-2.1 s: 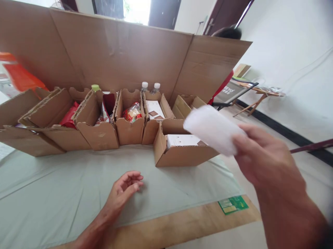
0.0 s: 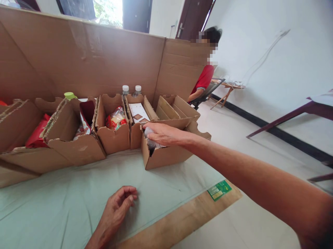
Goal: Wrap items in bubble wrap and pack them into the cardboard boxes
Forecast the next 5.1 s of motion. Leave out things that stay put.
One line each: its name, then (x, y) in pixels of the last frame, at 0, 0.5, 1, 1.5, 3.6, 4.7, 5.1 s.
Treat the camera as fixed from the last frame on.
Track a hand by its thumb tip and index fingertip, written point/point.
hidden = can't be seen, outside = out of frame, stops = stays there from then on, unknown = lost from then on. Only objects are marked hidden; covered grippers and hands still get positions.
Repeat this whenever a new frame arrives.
bubble wrap piece: (150, 137) (149, 141) (151, 146) (150, 148) (164, 181) (170, 172) (179, 174)
cardboard bin with white carton: (170, 148) (170, 148) (170, 148) (170, 148) (172, 169) (175, 156) (181, 156)
left hand: (136, 194)/(136, 192) (136, 196)/(136, 192) (135, 195)/(136, 192) (136, 196)/(136, 192) (177, 242)/(164, 203) (186, 230)/(184, 194) (200, 236)/(197, 198)
right hand: (153, 135)/(144, 132) (147, 137)/(142, 132) (153, 139)/(149, 140) (152, 140)/(148, 139) (193, 146)/(182, 131) (193, 136)/(179, 126) (196, 138)/(180, 127)

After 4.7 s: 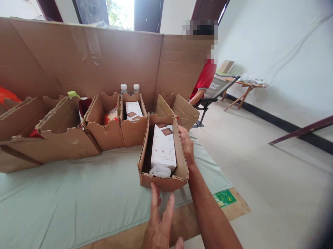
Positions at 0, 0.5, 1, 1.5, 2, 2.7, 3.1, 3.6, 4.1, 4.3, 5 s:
bubble wrap piece: (160, 171) (169, 174) (171, 176) (173, 175) (168, 176) (172, 178) (172, 178) (178, 178) (177, 168) (168, 144) hidden
cardboard bin with white carton: (163, 154) (171, 154) (171, 153) (172, 153) (167, 153) (174, 155) (174, 155) (175, 155) (174, 148) (167, 135) (161, 121)
left hand: (171, 236)/(170, 195) (188, 246)/(184, 201) unknown
right hand: (183, 133)/(172, 124) (186, 135)/(173, 124) (186, 134)/(172, 125) (187, 133)/(172, 124) (181, 133)/(170, 123) (191, 124)/(184, 124) (193, 127)/(187, 120) (191, 138)/(176, 133) unknown

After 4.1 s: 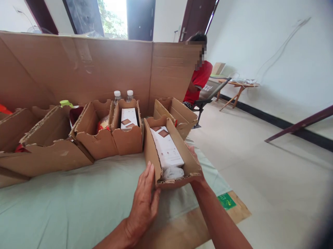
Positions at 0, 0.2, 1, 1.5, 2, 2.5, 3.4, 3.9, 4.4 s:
bubble wrap piece: (173, 174) (163, 150) hidden hidden hidden hidden hidden hidden hidden
cardboard bin with white carton: (169, 154) (161, 140) (155, 126) (155, 126) (155, 125) (152, 116) stops
cardboard bin with white carton: (128, 127) (128, 127) (128, 127) (128, 127) (128, 127) (128, 127) (161, 192) (141, 155) (143, 153)
left hand: (155, 186)/(154, 165) (147, 166)/(144, 150) (150, 158)/(142, 142) (147, 154)/(140, 138) (151, 155)/(146, 140) (140, 183)/(141, 161) (86, 230)/(87, 201) (109, 193)/(104, 169) (112, 187)/(109, 170)

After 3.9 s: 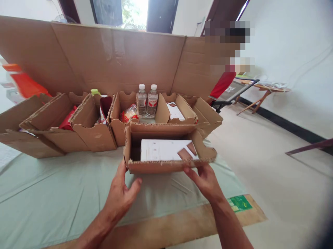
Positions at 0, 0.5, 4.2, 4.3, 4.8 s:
cardboard bin with white carton: (168, 149) (166, 147) (110, 143) stops
bubble wrap piece: hidden hidden outside outside (69, 212)
left hand: (138, 177)/(132, 156) (138, 173)/(135, 158) outside (33, 213)/(43, 211) (80, 229)/(79, 213)
right hand: (183, 166)/(184, 155) (179, 163)/(180, 160) (75, 199)/(82, 193) (71, 193)/(79, 188) (85, 183)/(87, 182)

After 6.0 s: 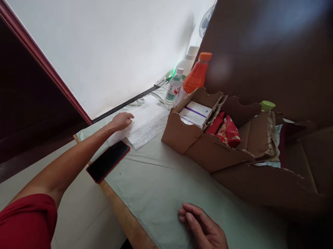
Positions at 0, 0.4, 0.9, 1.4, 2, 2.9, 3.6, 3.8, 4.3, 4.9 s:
bubble wrap piece: (136, 121) (143, 122) (146, 131) (146, 131) (142, 126) (136, 121) (165, 166) (194, 212) stops
bubble wrap piece: hidden hidden (134, 118) (126, 125) (202, 247) outside hidden outside outside outside
left hand: (136, 121)/(136, 118) (136, 129)/(135, 122) (136, 125)/(135, 121) (125, 134)/(130, 132) (142, 138)/(140, 133) (127, 127)/(124, 121) unknown
right hand: (187, 213)/(180, 206) (186, 214)/(179, 207) (186, 214)/(178, 207) (181, 213)/(167, 194) (205, 238)/(190, 217) outside/(189, 218) unknown

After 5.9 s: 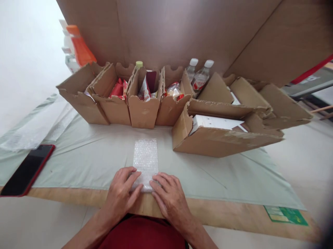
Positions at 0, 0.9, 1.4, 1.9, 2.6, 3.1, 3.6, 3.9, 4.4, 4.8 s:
cardboard bin with white carton: (221, 130) (221, 130) (221, 130) (221, 130) (221, 130) (221, 130) (237, 140) (178, 127) (205, 142) (199, 136)
bubble wrap piece: (146, 166) (147, 166) (143, 184) (165, 154) (196, 114) (200, 116) (193, 129) (142, 122) (179, 150) (183, 151)
left hand: (138, 179)/(142, 171) (137, 166)/(139, 159) (142, 185)/(139, 169) (158, 177)/(159, 163) (161, 177)/(169, 173) (165, 154)/(165, 140) (196, 161)/(182, 131) (157, 157)/(139, 133) (189, 194)/(173, 160) (193, 197)/(185, 167)
right hand: (158, 187)/(151, 182) (154, 177)/(150, 167) (154, 192)/(149, 180) unknown

